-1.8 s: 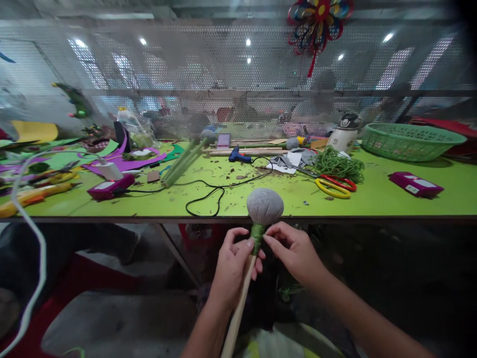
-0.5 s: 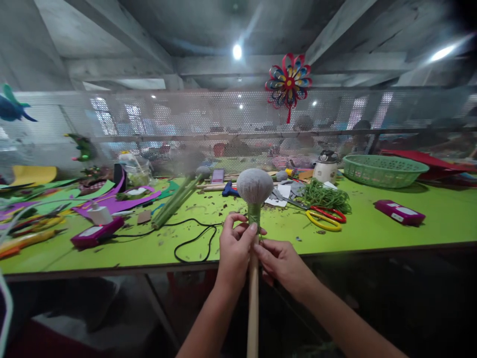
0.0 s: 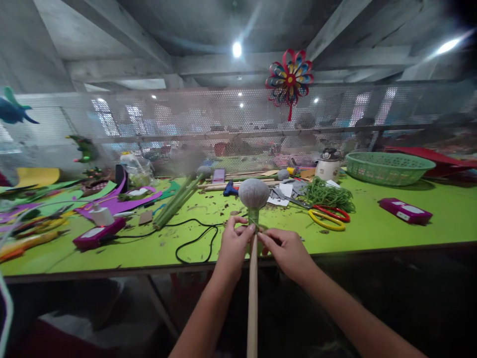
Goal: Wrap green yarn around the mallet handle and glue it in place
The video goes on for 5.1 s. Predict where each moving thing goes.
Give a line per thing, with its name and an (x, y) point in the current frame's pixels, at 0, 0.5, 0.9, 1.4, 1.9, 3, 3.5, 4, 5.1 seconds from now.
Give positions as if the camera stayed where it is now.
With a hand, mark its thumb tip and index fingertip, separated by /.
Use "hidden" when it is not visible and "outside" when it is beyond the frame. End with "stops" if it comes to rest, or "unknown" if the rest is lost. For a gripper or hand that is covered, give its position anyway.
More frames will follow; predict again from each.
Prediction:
left hand: (259, 224)/(247, 224) (253, 225)/(246, 225) (251, 223)/(250, 225) (249, 223)/(250, 223) (249, 220)/(251, 222) (248, 222)/(252, 219) (248, 220)/(251, 220) (247, 218)/(250, 222) (244, 215)/(243, 214)
right hand: (257, 238)/(255, 250) (251, 240)/(258, 248) (259, 225)/(255, 232) (262, 209)/(258, 215) (261, 211)/(258, 215) (260, 210)/(256, 212) (260, 208)/(254, 210) (261, 209)/(256, 211) (267, 211)/(261, 212)

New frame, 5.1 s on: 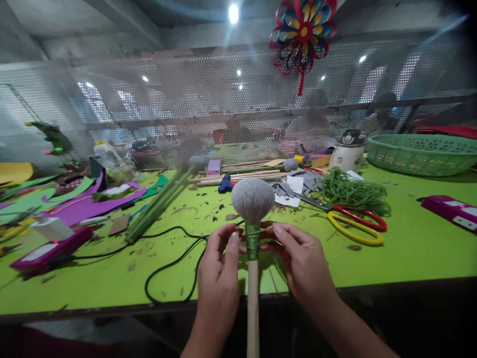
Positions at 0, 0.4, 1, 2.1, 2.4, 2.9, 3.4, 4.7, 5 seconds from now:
wooden mallet with gray cloth head: (253, 232) (252, 231) (259, 238) (254, 248) (255, 253) (257, 254) (260, 261) (292, 351) (289, 352)
green yarn strand: (253, 242) (255, 237) (260, 254) (263, 262) (265, 265) (263, 270) (266, 272) outside outside
left hand: (240, 235)/(239, 229) (265, 242)/(268, 246) (269, 251)/(267, 266) (260, 261)/(265, 278) (258, 265)/(265, 280) (259, 264)/(264, 277) (259, 273)/(265, 281) outside outside
right hand: (274, 227)/(266, 227) (270, 236)/(267, 241) (272, 262)/(272, 278) (274, 270)/(274, 284) (277, 270)/(278, 286) (272, 276)/(277, 298) (278, 277)/(282, 296) outside outside

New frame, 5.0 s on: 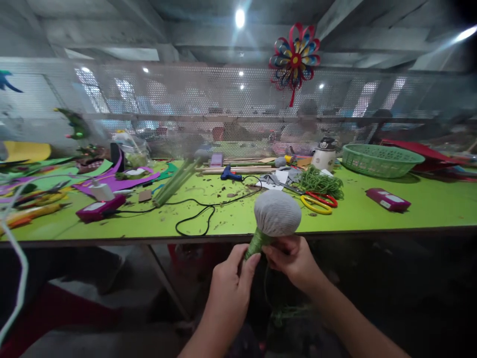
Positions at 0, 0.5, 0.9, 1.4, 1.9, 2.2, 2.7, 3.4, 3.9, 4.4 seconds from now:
wooden mallet with gray cloth head: (261, 238) (268, 250) (261, 248) (262, 251) (261, 256) (257, 251) (259, 251) (262, 258) (263, 252) (261, 247)
green yarn strand: (256, 245) (265, 259) (259, 254) (262, 256) (260, 266) (254, 257) (257, 260) (259, 269) (261, 260) (257, 257)
left hand: (258, 256)/(260, 256) (259, 260)/(267, 282) (263, 260)/(265, 266) (262, 261)/(268, 271) (254, 264)/(271, 281) (259, 264)/(259, 266) (255, 262)/(263, 277) (255, 268)/(264, 287) (260, 266)/(271, 275) (259, 267)/(261, 267)
right hand: (261, 252)/(261, 253) (269, 262)/(258, 251) (262, 261)/(257, 255) (263, 261)/(259, 260) (264, 264)/(257, 260) (259, 260)/(259, 261) (261, 259)/(257, 260) (264, 265)/(254, 259) (265, 260)/(256, 251) (262, 254)/(261, 259)

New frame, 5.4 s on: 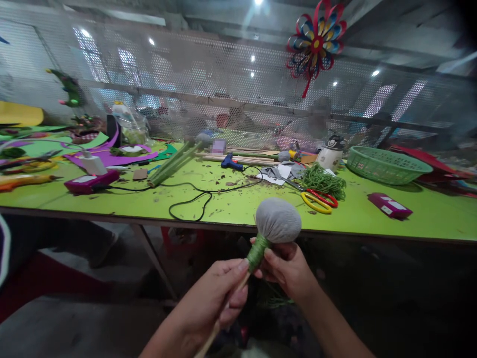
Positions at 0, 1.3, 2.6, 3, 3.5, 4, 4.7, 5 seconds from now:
wooden mallet with gray cloth head: (261, 244) (262, 242) (255, 240) (255, 243) (254, 246) (261, 255) (262, 248) (257, 246)
green yarn strand: (256, 255) (255, 252) (248, 248) (250, 253) (248, 258) (256, 267) (256, 260) (251, 256)
left hand: (250, 260)/(264, 276) (248, 274)/(251, 259) (235, 267)/(239, 259) (240, 270)/(241, 285) (240, 279)/(243, 286) (241, 287)/(256, 310) (243, 278)/(257, 302) (242, 278)/(249, 285)
right hand: (263, 252)/(253, 242) (263, 248)/(255, 242) (260, 247)/(258, 260) (259, 248)/(256, 252) (257, 252)/(263, 263) (266, 257)/(268, 268) (267, 250)/(262, 250) (261, 250)/(259, 252)

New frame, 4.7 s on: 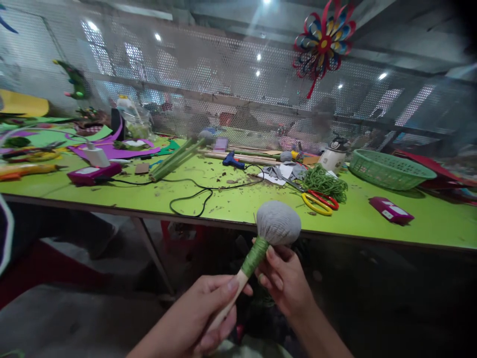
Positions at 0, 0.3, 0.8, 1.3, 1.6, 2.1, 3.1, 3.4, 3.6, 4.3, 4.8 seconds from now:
left hand: (241, 274)/(254, 298) (240, 273)/(247, 281) (240, 278)/(254, 310) (242, 279)/(256, 300) (241, 282)/(252, 301) (239, 281)/(255, 304) (244, 281)/(247, 279) (239, 279)/(256, 296) (243, 280)/(249, 294) (242, 281)/(247, 285) (237, 278)/(252, 305)
right hand: (266, 248)/(261, 247) (260, 247)/(258, 249) (266, 252)/(259, 250) (264, 254)/(258, 252) (261, 253)/(261, 261) (265, 255)/(267, 270) (260, 250)/(253, 243) (263, 253)/(253, 247) (257, 251)/(250, 243) (257, 252)/(249, 242) (262, 257)/(251, 248)

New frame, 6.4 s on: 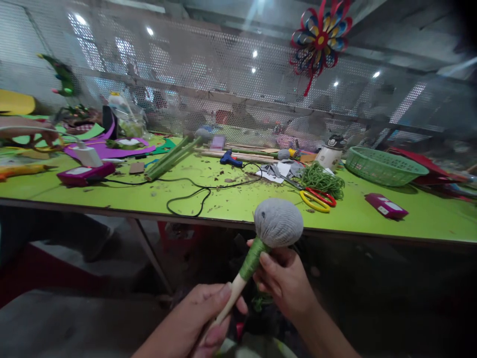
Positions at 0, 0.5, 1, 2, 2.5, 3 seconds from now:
green yarn strand: (252, 260) (252, 258) (251, 251) (252, 250) (256, 257) (254, 252)
left hand: (236, 282)/(248, 308) (233, 287)/(245, 309) (235, 281)/(243, 296) (233, 280)/(239, 286) (234, 282)/(248, 305) (235, 285)/(245, 304)
right hand: (261, 255)/(252, 245) (261, 254)/(251, 242) (259, 248)/(248, 239) (260, 247)/(251, 240) (264, 255)/(253, 240) (263, 247)/(252, 234)

